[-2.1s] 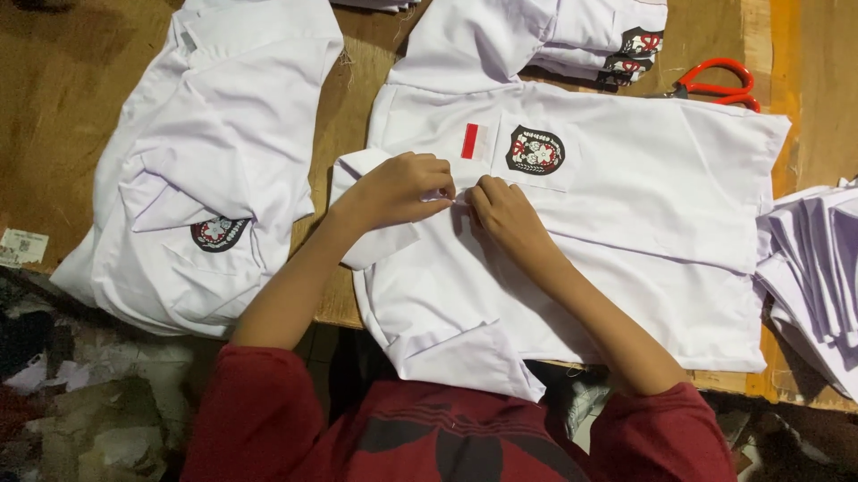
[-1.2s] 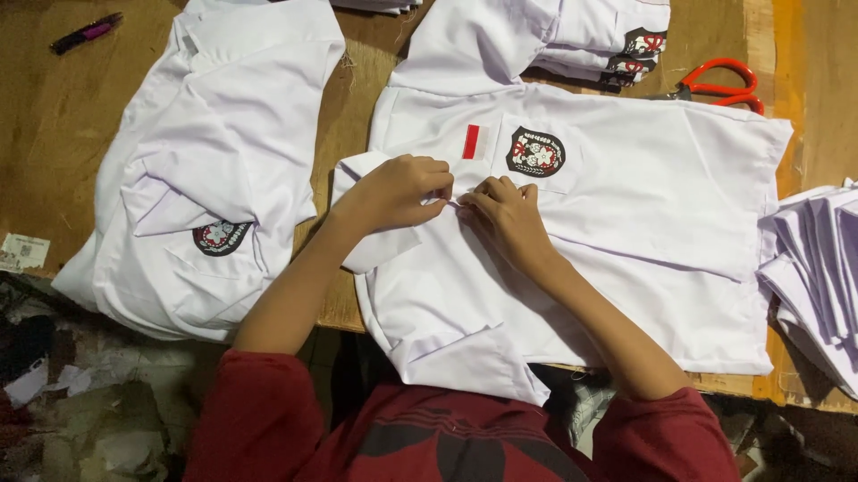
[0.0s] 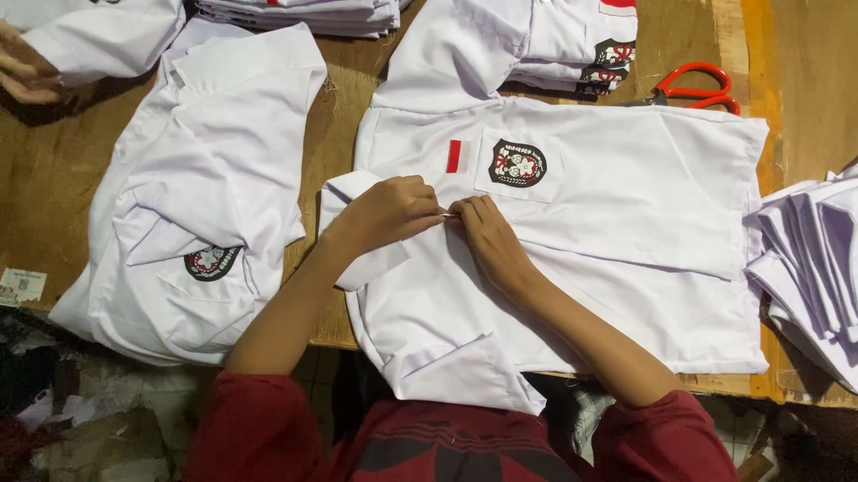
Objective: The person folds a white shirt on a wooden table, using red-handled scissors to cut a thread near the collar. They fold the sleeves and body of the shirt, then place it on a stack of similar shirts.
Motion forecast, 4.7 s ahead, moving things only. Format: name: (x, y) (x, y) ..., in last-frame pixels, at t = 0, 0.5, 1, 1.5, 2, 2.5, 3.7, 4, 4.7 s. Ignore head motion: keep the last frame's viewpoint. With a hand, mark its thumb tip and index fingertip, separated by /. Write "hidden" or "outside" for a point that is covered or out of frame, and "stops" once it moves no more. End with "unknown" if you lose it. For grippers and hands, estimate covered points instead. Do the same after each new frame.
left hand: (439, 219)/(437, 213) (439, 223)/(437, 217) (443, 225)/(439, 219) (442, 224)/(441, 218) (443, 221)/(445, 214) (443, 211)/(439, 209) (448, 210)/(453, 202) (443, 214)/(447, 211) (414, 225)/(428, 224)
right hand: (452, 221)/(452, 213) (458, 223)/(450, 217) (453, 218)/(455, 212) (453, 215)/(454, 215) (452, 212)/(455, 215) (458, 211)/(457, 208) (454, 211)/(456, 212) (454, 214)/(454, 215) (611, 239)/(597, 213)

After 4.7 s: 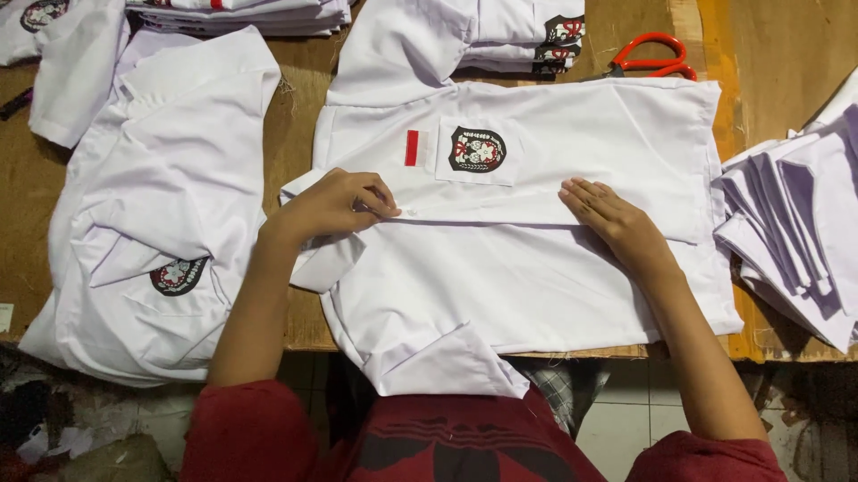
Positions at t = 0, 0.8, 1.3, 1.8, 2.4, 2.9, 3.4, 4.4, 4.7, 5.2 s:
left hand: (378, 222)/(392, 219) (458, 204)/(454, 197) (458, 248)/(456, 241) (454, 251)/(453, 244) (454, 250)/(456, 244) (463, 214)/(461, 203) (463, 207)/(460, 206) (464, 210)/(463, 213) (462, 207)/(467, 196) (459, 211)/(470, 191)
right hand: (577, 218)/(561, 193) (490, 197)/(487, 193) (479, 211)/(478, 211) (481, 212)/(478, 205) (475, 223)/(467, 206) (481, 215)/(473, 197) (479, 207)/(472, 202) (478, 202)/(475, 206) stops

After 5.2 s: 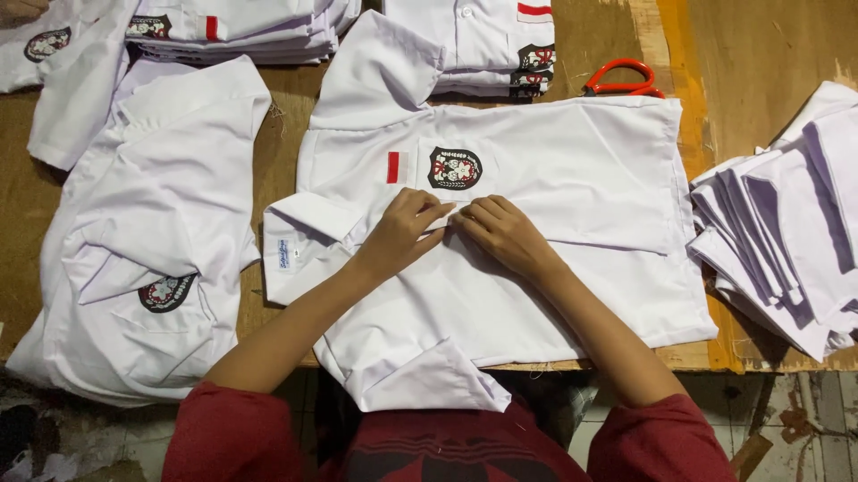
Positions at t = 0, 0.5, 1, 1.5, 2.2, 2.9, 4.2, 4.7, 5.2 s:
left hand: (443, 227)/(453, 208) (429, 233)/(459, 208) (480, 308)/(509, 288) (477, 312)/(502, 303) (503, 230)/(509, 212) (510, 209)/(503, 208) (505, 211)/(500, 207) (507, 211)/(503, 209) (512, 211)/(508, 207)
right hand: (462, 224)/(462, 221) (611, 200)/(600, 170) (564, 234)/(566, 217) (574, 218)/(580, 206) (529, 215)/(529, 210) (525, 211)/(530, 207) (523, 214)/(525, 210) (521, 214)/(523, 204) (526, 213)/(522, 201)

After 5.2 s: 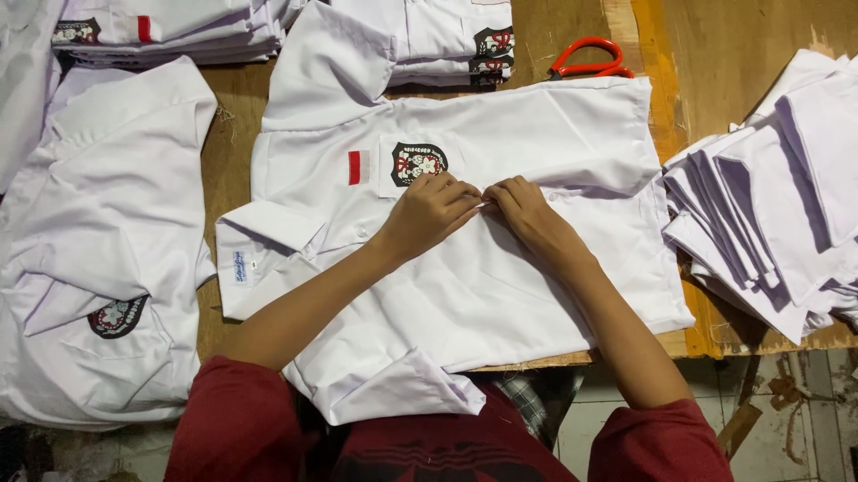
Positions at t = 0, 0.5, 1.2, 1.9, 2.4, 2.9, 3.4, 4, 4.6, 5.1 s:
left hand: (477, 207)/(474, 203) (477, 211)/(470, 205) (476, 211)/(473, 209) (475, 211)/(471, 212) (476, 212)/(480, 202) (475, 215)/(487, 197) (475, 211)/(479, 203) (529, 212)/(530, 205) (548, 195)/(541, 189) (543, 199)/(540, 192)
right hand: (493, 208)/(488, 195) (490, 214)/(488, 208) (489, 208)/(487, 196) (488, 202)/(488, 204) (491, 208)/(488, 204) (583, 191)/(576, 169) (640, 167)/(649, 138) (551, 211)/(553, 211) (635, 205)/(640, 197) (561, 201)/(566, 196)

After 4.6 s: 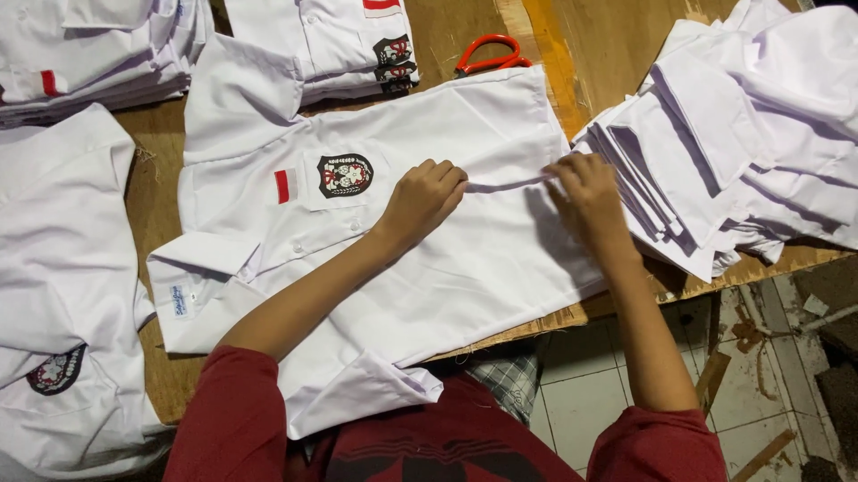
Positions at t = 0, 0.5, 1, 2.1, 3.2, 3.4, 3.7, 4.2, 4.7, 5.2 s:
left hand: (465, 185)/(459, 181) (461, 189)/(458, 183) (458, 189)/(457, 191) (469, 186)/(466, 178) (471, 187)/(466, 182) (469, 185)/(470, 178) (475, 191)/(474, 181) (478, 203)/(478, 181) (539, 218)/(561, 186) (508, 211)/(519, 171)
right hand: (547, 182)/(550, 174) (483, 188)/(486, 183) (483, 184)/(478, 177) (477, 190)/(480, 179) (485, 177)/(480, 181) (484, 179)/(478, 180) (486, 187)/(489, 175) (587, 167)/(586, 166) (543, 240)/(544, 211) (560, 245)/(562, 247)

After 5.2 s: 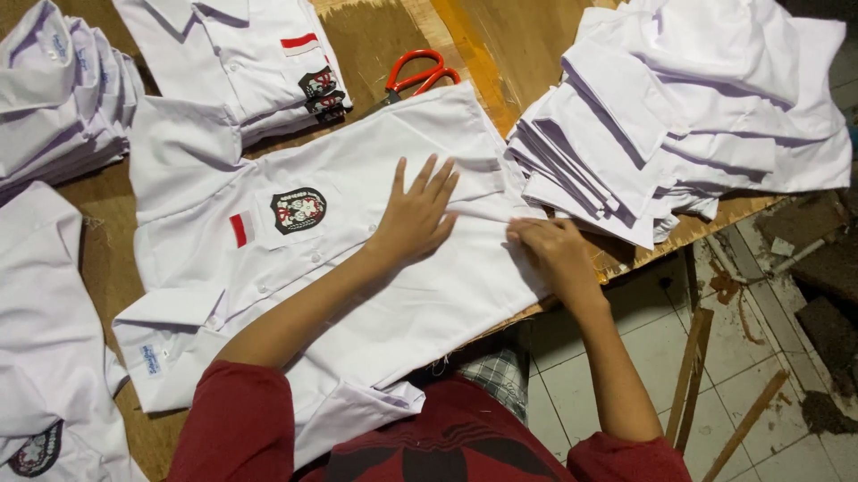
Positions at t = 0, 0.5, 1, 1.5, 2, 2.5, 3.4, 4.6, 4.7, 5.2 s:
white short-sleeved shirt with badge and flag patch: (345, 249) (341, 251) (341, 249) (341, 249) (338, 262) (338, 262) (332, 270) (339, 264) stops
left hand: (455, 214)/(459, 174) (447, 205)/(456, 191) (445, 206)/(455, 190) (444, 240)/(463, 220) (311, 287)/(315, 253) (211, 243)/(208, 228) (211, 268)/(193, 251) (230, 243)/(225, 229) (228, 243)/(224, 229) (236, 247)/(226, 234)
right hand: (511, 237)/(514, 238) (521, 222)/(521, 217) (547, 207)/(551, 207) (506, 198)/(518, 195) (441, 162)/(435, 154) (336, 199)/(342, 195) (288, 212)/(296, 203) (311, 189)/(301, 203) (300, 201)/(296, 200) (337, 144)/(339, 162)

